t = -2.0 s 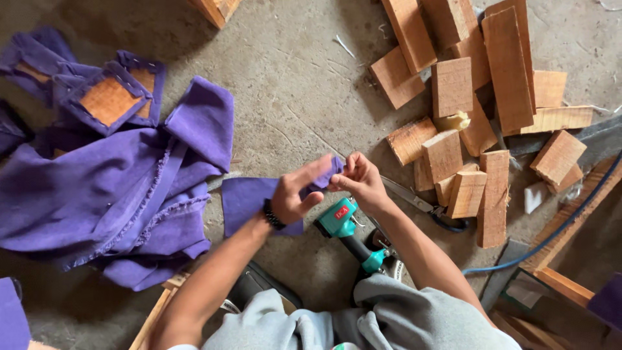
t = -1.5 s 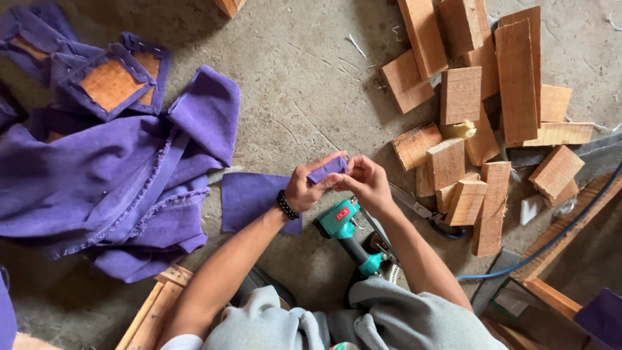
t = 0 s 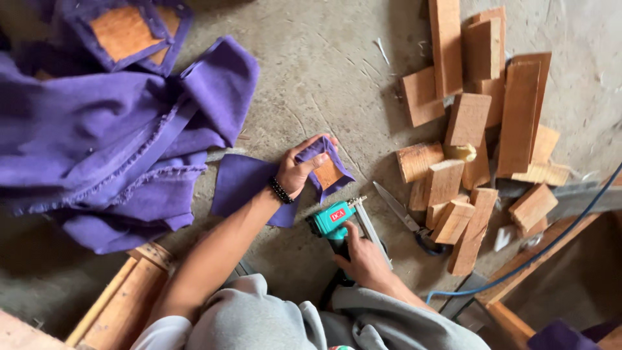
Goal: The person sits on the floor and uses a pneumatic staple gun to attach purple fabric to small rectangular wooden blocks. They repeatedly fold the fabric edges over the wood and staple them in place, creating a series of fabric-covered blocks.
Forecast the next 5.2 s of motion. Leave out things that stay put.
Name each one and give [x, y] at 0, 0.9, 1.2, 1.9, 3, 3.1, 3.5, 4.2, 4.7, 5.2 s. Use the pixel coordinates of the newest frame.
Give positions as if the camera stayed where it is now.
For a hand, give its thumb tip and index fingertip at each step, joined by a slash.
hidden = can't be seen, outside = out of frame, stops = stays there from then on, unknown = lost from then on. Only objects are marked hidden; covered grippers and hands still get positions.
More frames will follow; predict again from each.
teal pneumatic staple gun: [346, 233] [358, 185] [360, 186] [350, 190] [354, 242] stops
wooden block wrapped in purple fabric: [325, 169] [320, 166] [321, 165] [327, 161] [343, 186] [345, 184] [341, 181] [347, 194] [333, 188] [333, 182]
left hand: [325, 158]/[329, 139] [326, 162]/[338, 140] [327, 159]/[338, 137] [336, 161]/[337, 136] [333, 202]/[335, 153] [325, 185]/[338, 153] [331, 184]/[347, 174] [329, 203]/[342, 196] [346, 199]/[350, 172] [339, 182]/[343, 162]
right hand: [335, 258]/[348, 222] [350, 206]/[353, 200] [351, 207]/[354, 201] [346, 213]/[349, 197] [362, 187]/[346, 180] [361, 186]/[348, 176] [355, 189]/[349, 177] [348, 194]/[338, 208] [336, 192]/[329, 200] [342, 212]/[353, 221]

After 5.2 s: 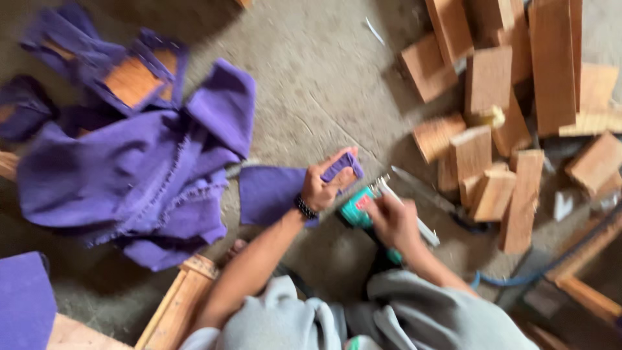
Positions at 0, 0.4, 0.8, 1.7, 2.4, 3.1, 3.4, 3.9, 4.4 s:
teal pneumatic staple gun: [371, 216] [381, 225] [381, 191] [374, 191] [382, 181] [378, 175] [370, 169] [389, 162] [393, 165]
wooden block wrapped in purple fabric: [342, 173] [339, 176] [337, 176] [337, 170] [336, 170] [336, 166] [336, 163] stops
left hand: [350, 173]/[352, 152] [342, 166]/[346, 144] [344, 168]/[350, 148] [341, 178]/[353, 143] [326, 167]/[325, 163] [328, 174]/[328, 159] [333, 173]/[331, 158] [329, 175]/[325, 174] [318, 168]/[314, 168]
right hand: [363, 203]/[377, 209] [380, 244]/[391, 208] [384, 215]/[394, 212] [379, 215]/[382, 210] [387, 205]/[393, 200] [381, 196]/[385, 189] [372, 190]/[378, 186] [388, 188]/[392, 179] [393, 191]/[394, 183]

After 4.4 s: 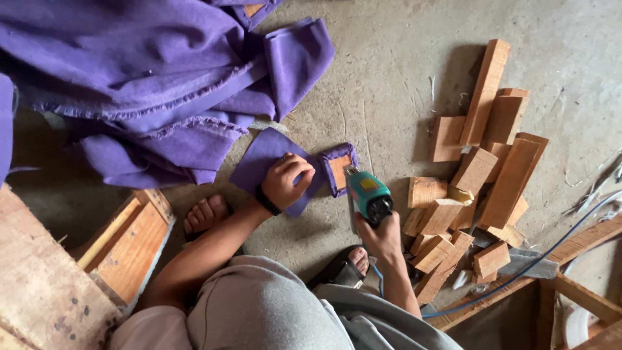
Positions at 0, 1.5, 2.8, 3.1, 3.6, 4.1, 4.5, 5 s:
teal pneumatic staple gun: [369, 198] [318, 245] [324, 248] stops
small purple fabric rectangle: [271, 166] [288, 115] [322, 151] [316, 140] [321, 140] [323, 138] [333, 140] [333, 140]
small rectangular wooden block: [505, 120] [505, 120] [525, 110] [468, 131] [393, 138] [347, 137] [347, 137] [340, 142]
left hand: [312, 169]/[308, 167] [283, 87]/[280, 69] [288, 149]/[289, 129] [281, 126]/[280, 103] [291, 127]/[286, 105] [286, 125]/[280, 102] [297, 163]/[296, 162] [298, 161]/[294, 160]
right hand: [358, 220]/[359, 215] [328, 238]/[333, 221] [489, 117]/[489, 115] [462, 146]/[464, 141] [380, 158]/[386, 138] [346, 171]/[374, 136] [331, 197]/[353, 170] [340, 170]/[355, 134]

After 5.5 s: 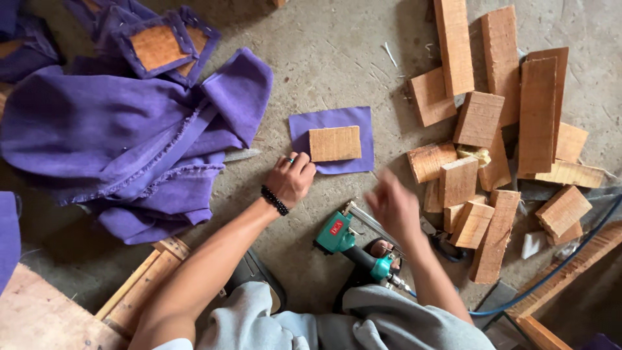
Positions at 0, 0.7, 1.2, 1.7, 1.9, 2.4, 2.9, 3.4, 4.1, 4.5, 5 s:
teal pneumatic staple gun: [355, 247] [371, 224] [376, 193] [372, 199] [391, 213] [372, 204] [370, 196] [372, 193] [376, 191] [386, 176] [382, 176]
small purple fabric rectangle: [331, 141] [331, 141] [333, 138] [335, 142] [335, 147] [341, 150] [340, 151] [338, 153] [337, 154] [334, 158] [333, 153]
small rectangular wooden block: [334, 144] [334, 144] [334, 144] [334, 144] [334, 144] [334, 144] [334, 144] [343, 156] [341, 158] [338, 162] [326, 156]
left hand: [311, 170]/[307, 172] [316, 161]/[306, 163] [316, 158]/[306, 163] [313, 159]/[309, 160] [307, 154]/[306, 148] [332, 125]/[335, 116] [344, 142]/[336, 133] [345, 146]/[349, 143] [340, 162]/[347, 146] [335, 173]/[337, 153] [313, 153]/[312, 121]
right hand: [364, 198]/[376, 170] [368, 243]/[371, 240] [379, 205]/[366, 199] [377, 211]/[363, 209] [393, 229]/[379, 233] [375, 215]/[370, 232] [368, 205]/[369, 223] [368, 202]/[369, 220] [375, 199]/[362, 199] [394, 182]/[378, 198] [388, 186]/[370, 203]

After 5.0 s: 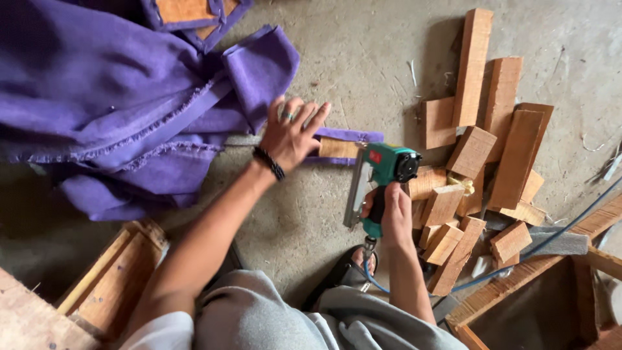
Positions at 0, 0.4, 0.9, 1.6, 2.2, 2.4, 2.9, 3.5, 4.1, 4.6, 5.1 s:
teal pneumatic staple gun: [386, 175] [367, 179] [369, 156] [323, 245] [323, 245] [323, 245] [323, 245] [323, 245] [342, 230] [368, 198] [369, 199]
small purple fabric rectangle: [338, 146] [347, 143] [340, 137] [342, 160] [338, 173] [336, 174] [340, 172] [340, 173] [339, 166] stops
small rectangular wooden block: [339, 148] [348, 145] [338, 139] [343, 166] [342, 174] [341, 175] [348, 175] [351, 177] [345, 170] [340, 174] [341, 175]
left hand: [318, 144]/[324, 109] [323, 133]/[320, 130] [316, 136]/[318, 125] [343, 188]/[335, 141] [330, 172]/[346, 161] [329, 173]/[342, 165] [326, 182]/[342, 173] [355, 182]/[361, 155] [341, 162]/[351, 138] [344, 162]/[352, 141] [343, 169]/[351, 143]
right hand: [395, 185]/[372, 201] [369, 188]/[356, 203] [372, 164]/[357, 173] [357, 205]/[342, 194] [354, 180]/[345, 168] [352, 179]/[345, 168] [349, 176]/[357, 171] [344, 182]/[354, 172] [331, 252]/[354, 221] [359, 220]/[358, 218] [358, 219]/[357, 216]

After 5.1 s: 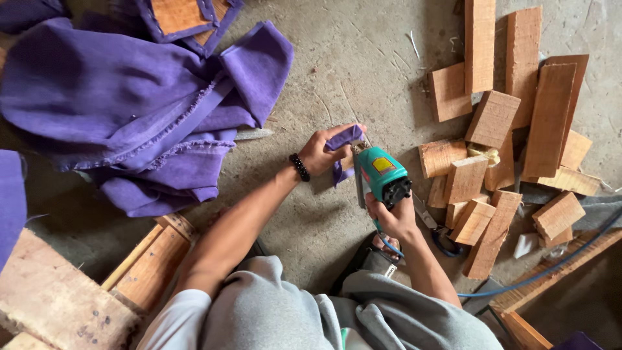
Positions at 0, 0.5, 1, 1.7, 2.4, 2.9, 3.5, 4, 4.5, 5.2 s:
teal pneumatic staple gun: [381, 179] [372, 181] [361, 231] [352, 244] [352, 244] [352, 244] [352, 244] [352, 244] [391, 213] [388, 195]
small purple fabric rectangle: [345, 151] [347, 153] [355, 170] [354, 181] [357, 178] [361, 180] [345, 169] [347, 170] [343, 170] [348, 167]
small rectangular wooden block: [347, 157] [349, 156] [354, 170] [353, 180] [355, 179] [359, 181] [345, 172] [349, 174] [344, 174] [350, 174]
left hand: [351, 150]/[360, 125] [350, 157]/[357, 142] [335, 144]/[337, 124] [356, 197]/[354, 144] [352, 173]/[365, 169] [350, 191]/[358, 185] [363, 177]/[372, 158] [355, 165]/[360, 152] [349, 165]/[356, 144] [360, 171]/[365, 141]
right hand: [372, 200]/[371, 196] [365, 203]/[368, 194] [351, 250]/[361, 223] [366, 185]/[359, 173] [368, 182]/[366, 172] [368, 185]/[356, 193] [350, 177]/[341, 184] [338, 246]/[355, 235] [378, 232]/[387, 209] [377, 206]/[382, 199]

